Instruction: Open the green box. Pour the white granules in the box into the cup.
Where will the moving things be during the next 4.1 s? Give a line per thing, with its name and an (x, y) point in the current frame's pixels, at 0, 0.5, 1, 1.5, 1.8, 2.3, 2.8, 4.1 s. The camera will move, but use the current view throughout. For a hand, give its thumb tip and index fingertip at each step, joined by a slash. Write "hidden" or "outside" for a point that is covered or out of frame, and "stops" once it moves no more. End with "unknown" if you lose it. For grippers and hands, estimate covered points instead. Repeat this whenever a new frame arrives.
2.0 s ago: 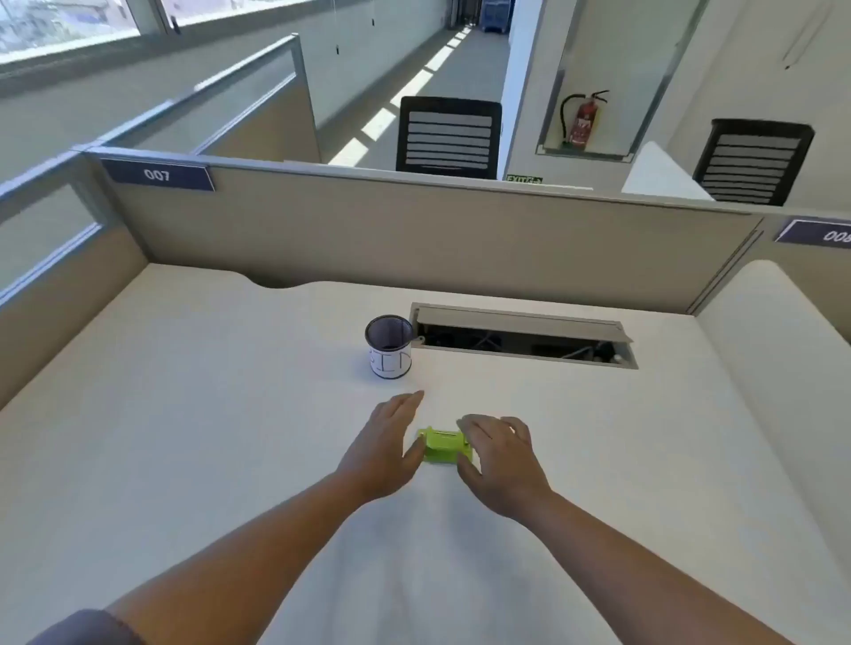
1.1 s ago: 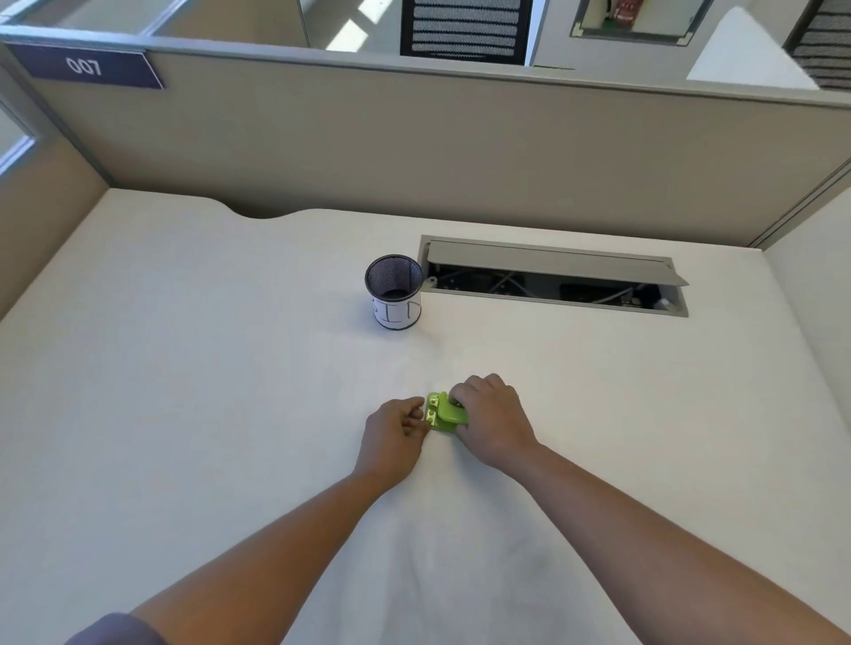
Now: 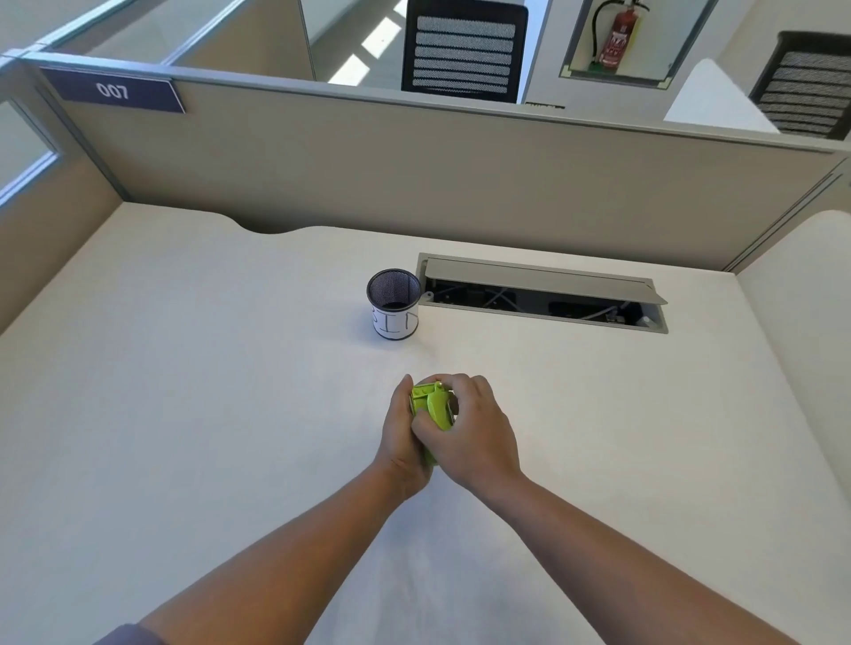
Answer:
green plastic box lid (hole punch top): (433, 410) (436, 418) (435, 423) (434, 419) (435, 418) (441, 420) (466, 401) (476, 415)
clear plastic box tray: hidden hidden hidden hidden hidden (418, 429) (425, 421) (407, 412)
left hand: (413, 378)/(453, 399) (421, 381)/(456, 392) (431, 392)/(449, 404) (422, 385)/(452, 398) (427, 386)/(454, 397) (415, 381)/(460, 392) (406, 376)/(448, 383) (392, 368)/(431, 381)
right hand: (419, 413)/(431, 381) (423, 414)/(440, 398) (425, 423)/(443, 410) (421, 419)/(440, 403) (421, 417)/(440, 402) (440, 400)/(447, 395) (468, 364)/(441, 384) (461, 412)/(481, 392)

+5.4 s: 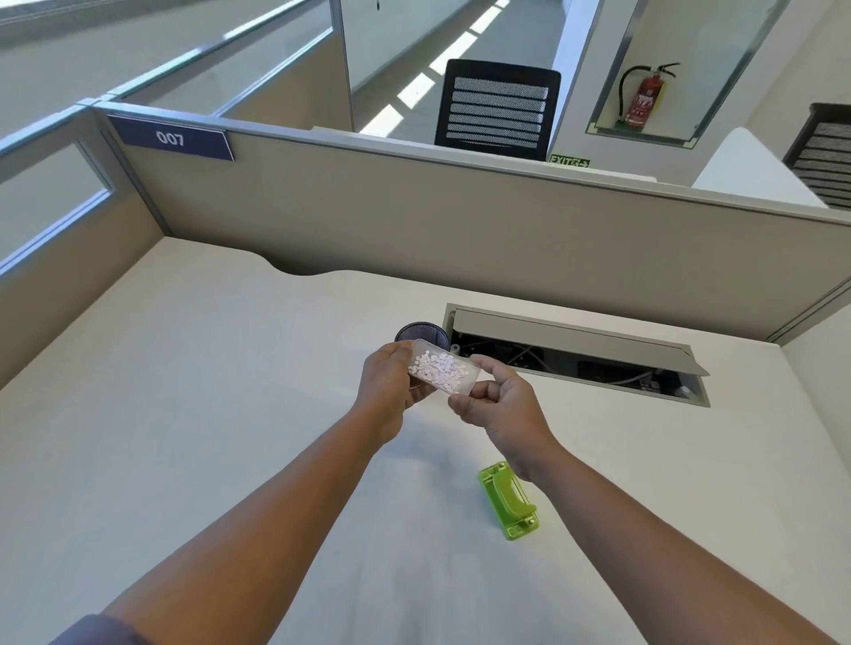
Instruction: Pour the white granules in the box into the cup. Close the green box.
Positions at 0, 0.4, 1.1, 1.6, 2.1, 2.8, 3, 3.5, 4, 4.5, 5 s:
clear plastic box tray: (443, 368) (446, 344) (428, 338) (424, 347) (427, 350) (439, 336) (442, 336) (459, 355) (445, 426) (440, 472) (443, 488)
left hand: (408, 353)/(425, 349) (417, 359)/(406, 311) (437, 367)/(422, 328) (433, 369)/(414, 314) (435, 369)/(414, 316) (433, 370)/(415, 316) (434, 369)/(413, 313) (442, 365)/(416, 335) (441, 430)/(433, 417) (436, 470)/(426, 445) (444, 479)/(437, 466)
right hand: (449, 401)/(468, 360) (459, 369)/(475, 332) (444, 340)/(436, 310) (448, 354)/(443, 354) (456, 357)/(446, 357) (460, 347)/(458, 345) (463, 352)/(463, 350) (466, 379)/(483, 370) (467, 454)/(478, 436) (505, 495)/(513, 468) (494, 506)/(507, 466)

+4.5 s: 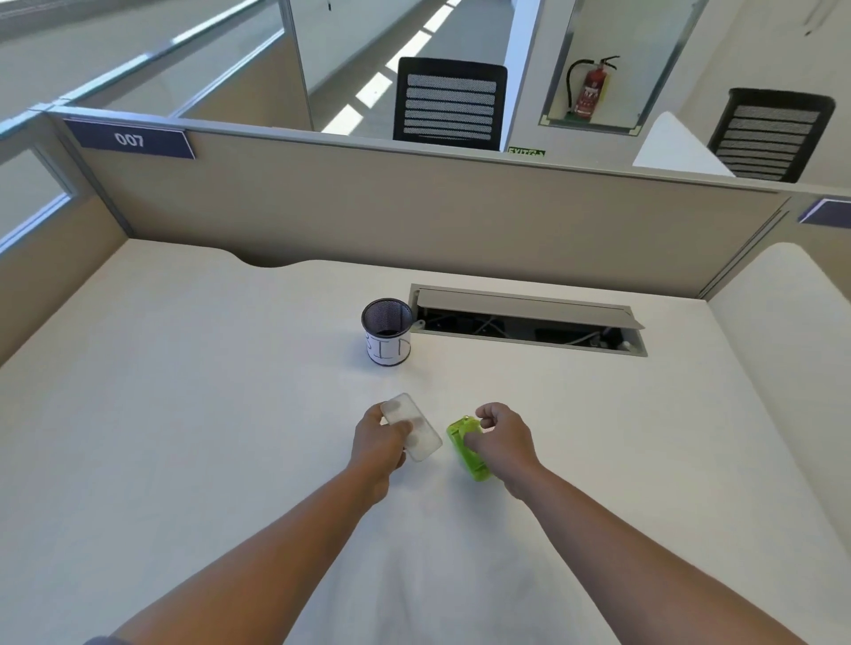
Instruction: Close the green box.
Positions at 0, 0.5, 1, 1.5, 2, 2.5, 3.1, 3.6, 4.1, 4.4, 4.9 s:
green plastic box lid (hole punch top): (468, 447) (467, 443) (463, 439) (464, 429) (462, 431) (458, 432) (451, 438) (440, 428) (426, 408) (426, 411) (434, 411)
clear plastic box tray: (411, 427) (415, 441) (414, 438) (428, 433) (436, 434) (440, 433) hidden hidden hidden hidden hidden
left hand: (407, 425)/(397, 406) (415, 433)/(408, 424) (414, 437)/(416, 426) (422, 435)/(435, 419) (435, 437)/(450, 417) (440, 421)/(461, 413) (448, 430)/(462, 414) (432, 431)/(447, 413) (416, 418)/(413, 402) (419, 421)/(411, 406) (424, 425)/(427, 413)
right hand: (468, 440)/(475, 417) (460, 451)/(471, 419) (463, 434)/(467, 409) (464, 418)/(456, 417) (469, 415)/(454, 416) (463, 413)/(453, 415) (455, 418)/(450, 415) (438, 411)/(442, 400) (436, 437)/(442, 409) (438, 441)/(443, 412) (461, 432)/(444, 413)

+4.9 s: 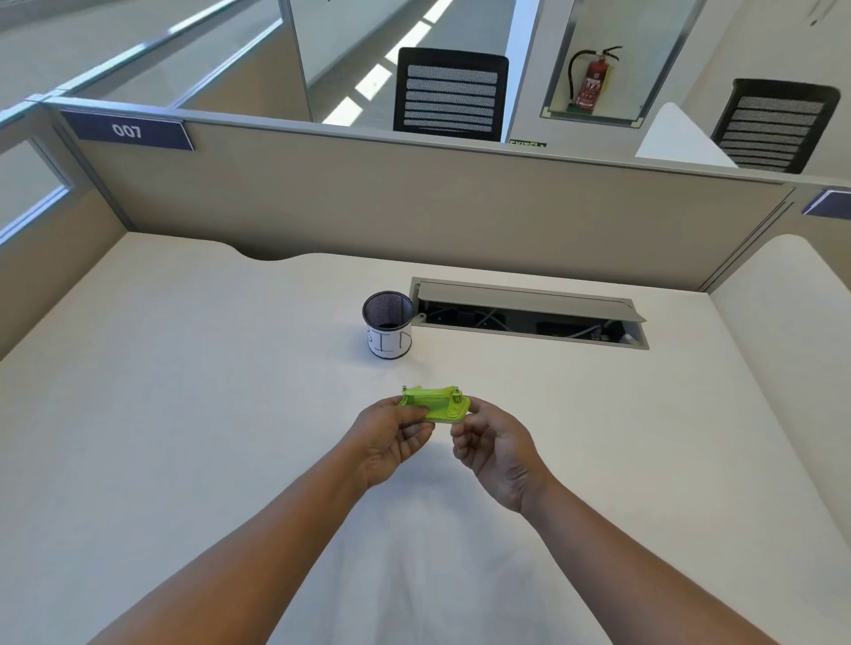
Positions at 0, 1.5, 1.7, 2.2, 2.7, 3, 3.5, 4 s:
green plastic box lid (hole punch top): (435, 404) (455, 447) (457, 455) (457, 450) stops
left hand: (426, 417)/(429, 405) (431, 429)/(439, 434) (430, 437)/(443, 440) (425, 440)/(443, 433) (437, 470)/(450, 438) (445, 471)/(449, 434) (436, 467)/(443, 430) (436, 466)/(443, 431)
right hand: (463, 424)/(445, 406) (477, 436)/(473, 436) (473, 446)/(468, 447) (490, 454)/(470, 436) (482, 479)/(475, 444) (480, 475)/(473, 440) (492, 476)/(486, 438) (490, 475)/(484, 437)

